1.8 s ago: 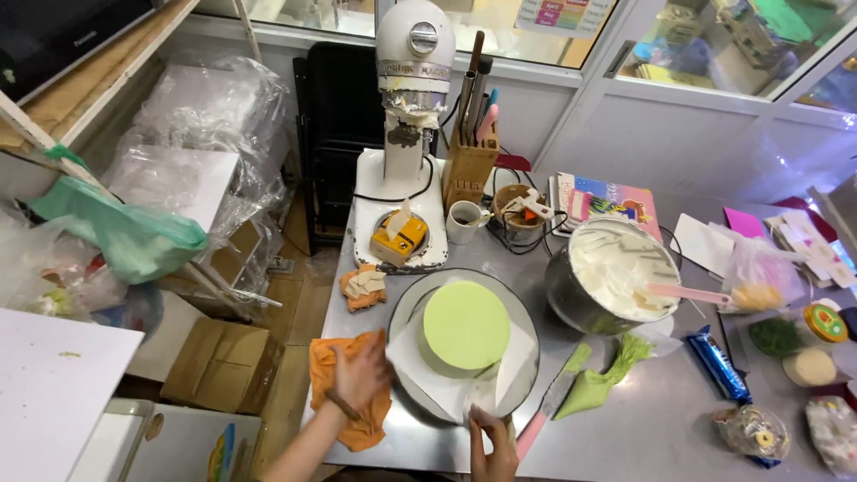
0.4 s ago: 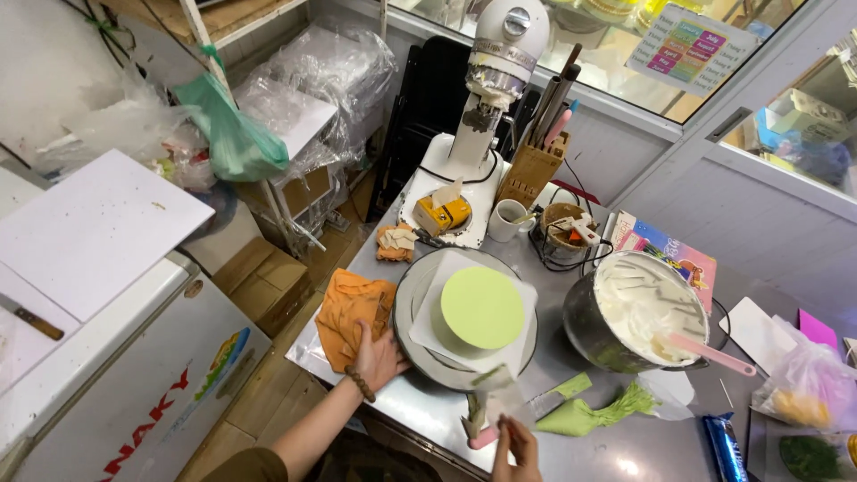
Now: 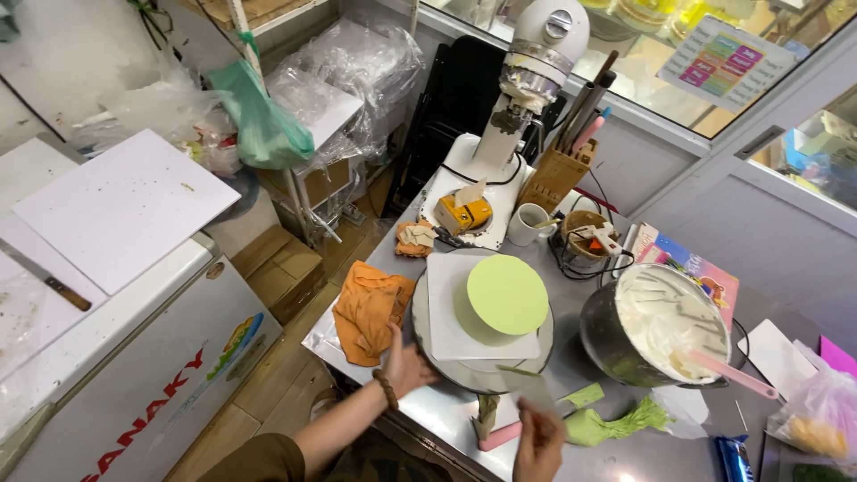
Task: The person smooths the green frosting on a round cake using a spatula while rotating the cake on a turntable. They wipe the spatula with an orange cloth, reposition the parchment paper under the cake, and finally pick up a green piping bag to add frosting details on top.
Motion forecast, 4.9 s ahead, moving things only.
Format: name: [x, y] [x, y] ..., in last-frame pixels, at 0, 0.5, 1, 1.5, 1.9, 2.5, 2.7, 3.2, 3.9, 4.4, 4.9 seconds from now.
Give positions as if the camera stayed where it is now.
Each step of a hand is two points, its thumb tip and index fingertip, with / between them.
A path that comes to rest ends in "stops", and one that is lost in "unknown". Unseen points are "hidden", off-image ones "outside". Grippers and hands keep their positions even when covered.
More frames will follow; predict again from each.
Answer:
clear plastic scraper: [528, 388] [470, 358] [503, 363] [495, 360] [510, 357] [497, 363] [502, 355] [507, 363] [513, 364] [500, 367] [522, 371]
left hand: [388, 321]/[428, 333] [398, 340]/[452, 367] [376, 297]/[419, 313] [384, 294]/[420, 318] [372, 286]/[415, 302] [384, 288]/[422, 311] [365, 288]/[408, 300] [381, 285]/[419, 313] [382, 291]/[426, 320] [348, 294]/[395, 299] [337, 301]/[384, 303]
right hand: [533, 417]/[541, 411] [493, 372]/[499, 366] [517, 376]/[523, 371] [514, 376]/[519, 372] [530, 373]/[534, 369] [517, 373]/[522, 371] [519, 363]/[526, 358] [526, 382]/[532, 378] [536, 369]/[545, 365] [522, 379]/[527, 378] [545, 376]/[552, 374]

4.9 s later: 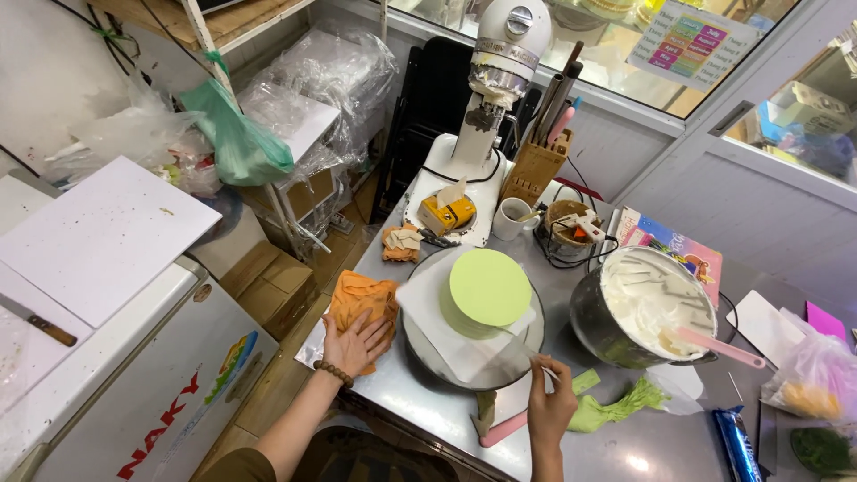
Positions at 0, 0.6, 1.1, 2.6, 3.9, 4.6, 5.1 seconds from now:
green frosted cake on white square board: [486, 293] [474, 300] [474, 291] [482, 269] stops
round metal cake turntable: [471, 319] [466, 314] [467, 316] [473, 298] stops
clear plastic scraper: [512, 361] [624, 416] [613, 399] [579, 409] [509, 422] [496, 438] [492, 435]
crumpled brownish tissue: [483, 411] [483, 411] [483, 411] [483, 411] [479, 380] [476, 383] [482, 398]
left hand: [322, 312]/[371, 309] [419, 344]/[430, 356] [420, 344]/[417, 345] [463, 396]/[457, 380] [479, 374]/[479, 368] [493, 376]/[490, 354] [495, 373]/[483, 355]
right hand: [535, 363]/[542, 361] [614, 429]/[626, 430] [606, 420]/[619, 423] [598, 435]/[597, 433] [540, 411]/[532, 404] [527, 426]/[519, 421] [524, 424]/[518, 416]

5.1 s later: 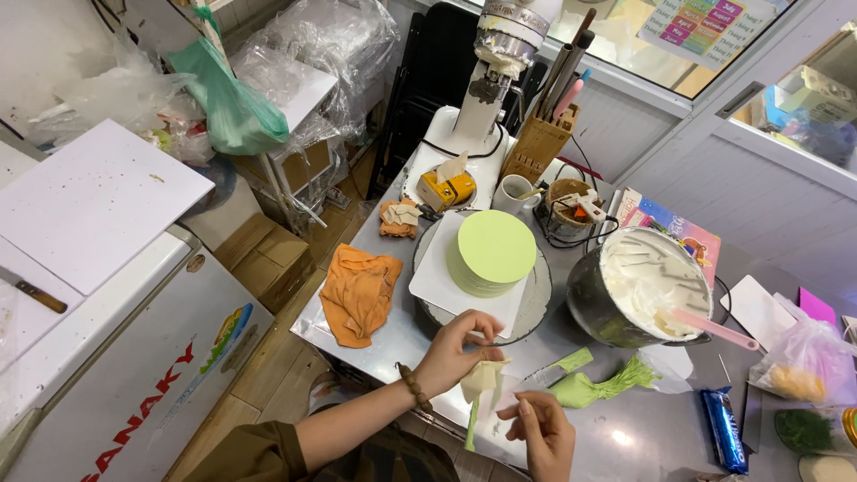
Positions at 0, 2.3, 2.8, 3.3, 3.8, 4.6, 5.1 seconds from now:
green frosted cake on white square board: [491, 253] [491, 253] [491, 253] [478, 243] [468, 241] [464, 234] [463, 232]
round metal cake turntable: [481, 281] [481, 281] [481, 281] [467, 270] [455, 267] [453, 259] [451, 257]
clear plastic scraper: [491, 415] hidden [628, 447] stops
crumpled brownish tissue: [483, 379] [468, 361] stops
green piping bag: [604, 383] [604, 383] [600, 366] [545, 283] outside outside outside
left hand: [499, 354]/[488, 336] [360, 324]/[364, 291] [392, 323]/[384, 284] [420, 281]/[413, 284] [410, 279]/[411, 280] [406, 271]/[408, 277] [405, 269]/[409, 274]
right hand: [524, 406]/[518, 398] [544, 428]/[554, 425] [575, 389]/[582, 407] [655, 386]/[641, 365] [553, 234]/[529, 246] [503, 210]/[482, 235] [504, 217]/[487, 241]

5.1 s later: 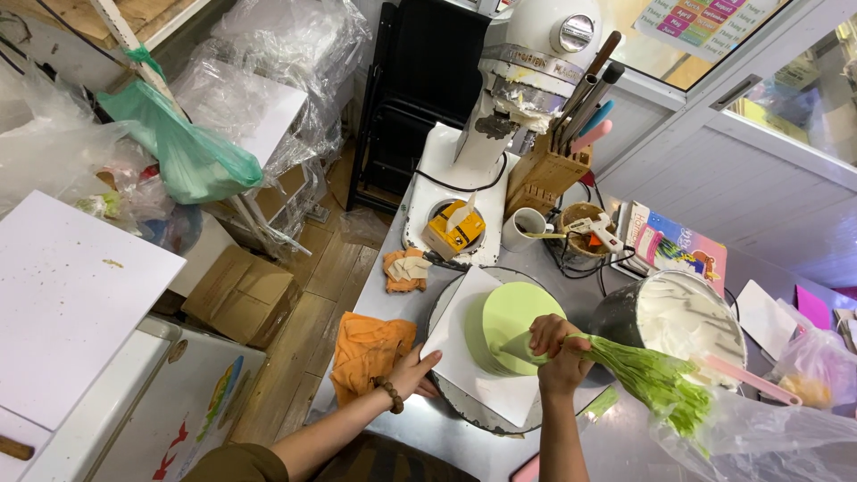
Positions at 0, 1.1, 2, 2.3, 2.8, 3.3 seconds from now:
green piping bag: [620, 363] [626, 393] [704, 428] [647, 374] [611, 329] [612, 333]
left hand: [438, 352]/[437, 347] [437, 351]/[437, 346] [430, 327]/[427, 326] [446, 357]/[437, 345] stops
right hand: [589, 350]/[555, 356] [600, 376]/[565, 375] [720, 431]/[748, 384] [659, 352]/[606, 357] [591, 327]/[551, 346] [592, 331]/[555, 351]

